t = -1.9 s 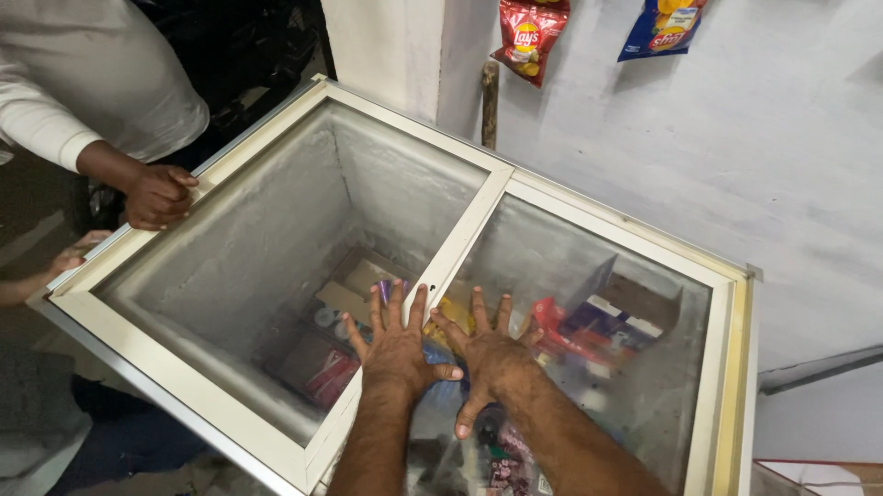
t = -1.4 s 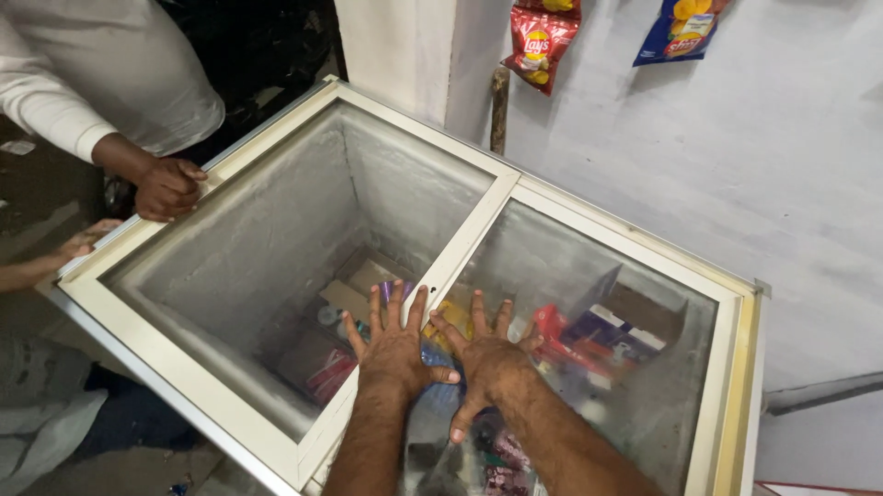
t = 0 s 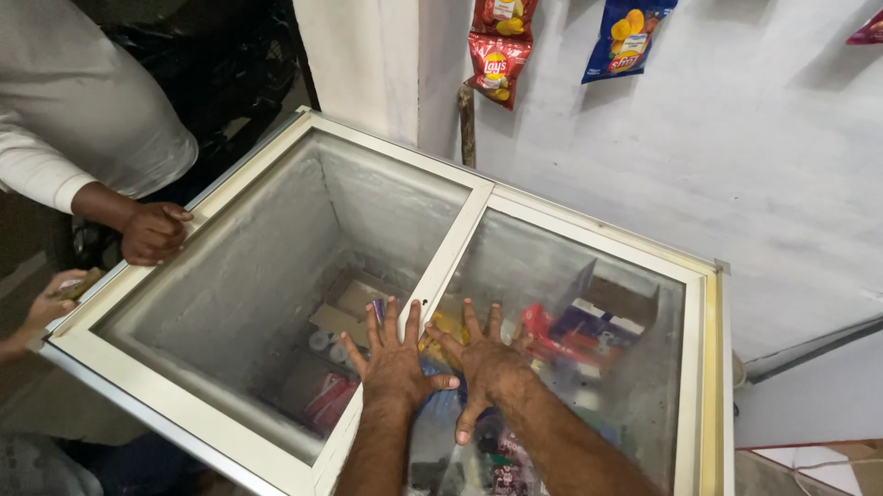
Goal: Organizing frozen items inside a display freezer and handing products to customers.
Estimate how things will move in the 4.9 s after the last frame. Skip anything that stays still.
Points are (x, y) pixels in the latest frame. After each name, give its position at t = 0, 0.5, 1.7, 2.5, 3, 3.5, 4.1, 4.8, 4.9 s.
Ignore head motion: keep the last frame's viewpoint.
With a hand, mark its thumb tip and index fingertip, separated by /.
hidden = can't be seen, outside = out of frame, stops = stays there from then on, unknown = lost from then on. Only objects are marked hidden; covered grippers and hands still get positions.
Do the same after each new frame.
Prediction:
left hand: (458, 393)/(414, 303) (459, 396)/(415, 304) (437, 355)/(413, 299) (447, 341)/(424, 290) (464, 383)/(438, 281) (461, 374)/(435, 283) (465, 358)/(437, 280) (462, 363)/(445, 287) (463, 365)/(448, 291)
right hand: (473, 445)/(429, 326) (471, 447)/(427, 329) (444, 379)/(419, 313) (458, 415)/(446, 334) (466, 417)/(447, 309) (462, 417)/(444, 307) (465, 411)/(446, 302) (464, 417)/(451, 305) (464, 418)/(452, 309)

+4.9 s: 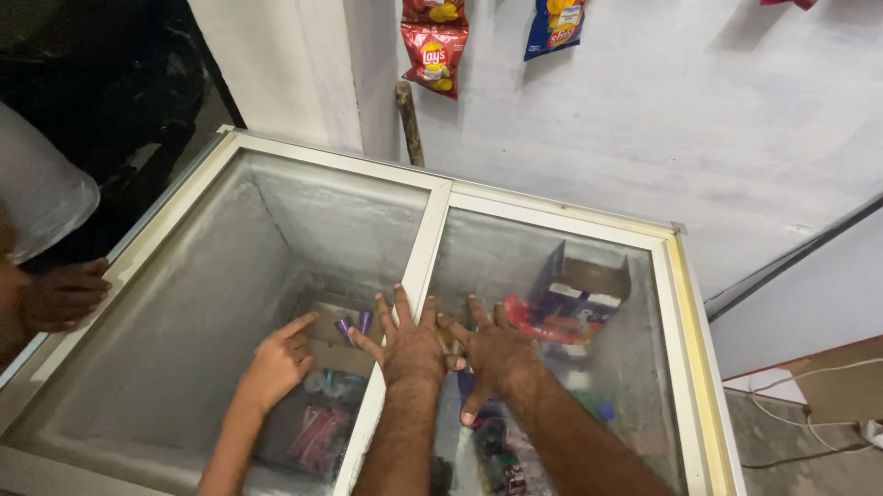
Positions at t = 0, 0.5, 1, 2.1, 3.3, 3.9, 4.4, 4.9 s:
left hand: (463, 372)/(431, 299) (466, 370)/(430, 303) (465, 372)/(428, 302) (465, 369)/(429, 301) (551, 349)/(542, 304) (606, 349)/(590, 299) (616, 346)/(601, 298) (640, 319)/(637, 291)
right hand: (476, 426)/(439, 317) (473, 426)/(438, 315) (473, 425)/(435, 315) (475, 427)/(441, 317) (580, 372)/(598, 321) (623, 359)/(650, 310) (636, 366)/(661, 313) (662, 338)/(669, 320)

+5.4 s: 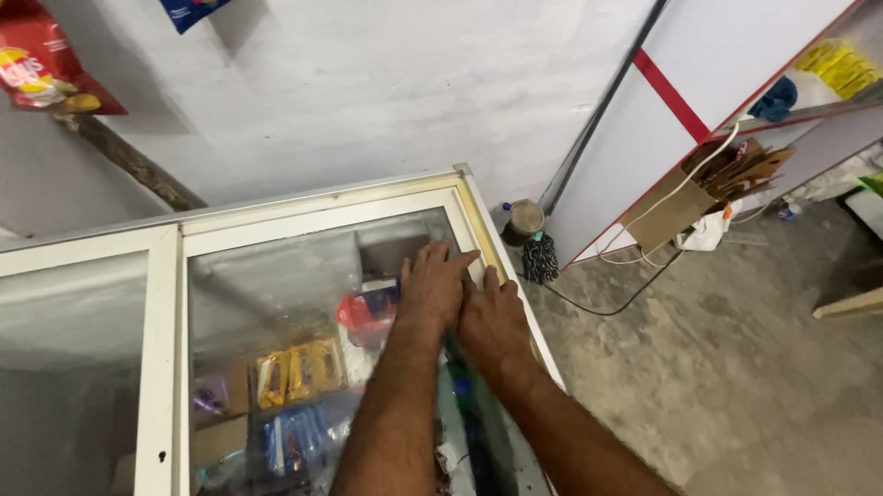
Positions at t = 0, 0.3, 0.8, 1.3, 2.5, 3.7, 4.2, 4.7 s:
left hand: (458, 281)/(476, 251) (464, 279)/(480, 248) (469, 276)/(479, 247) (469, 284)/(443, 238) (489, 290)/(459, 274) (484, 305)/(473, 318) (487, 303)/(477, 317) (494, 303)/(471, 320)
right hand: (463, 313)/(464, 288) (471, 305)/(475, 295) (475, 290)/(473, 286) (479, 283)/(474, 273) (499, 287)/(474, 273) (501, 286)/(485, 278) (499, 285)/(474, 279) (501, 292)/(487, 287)

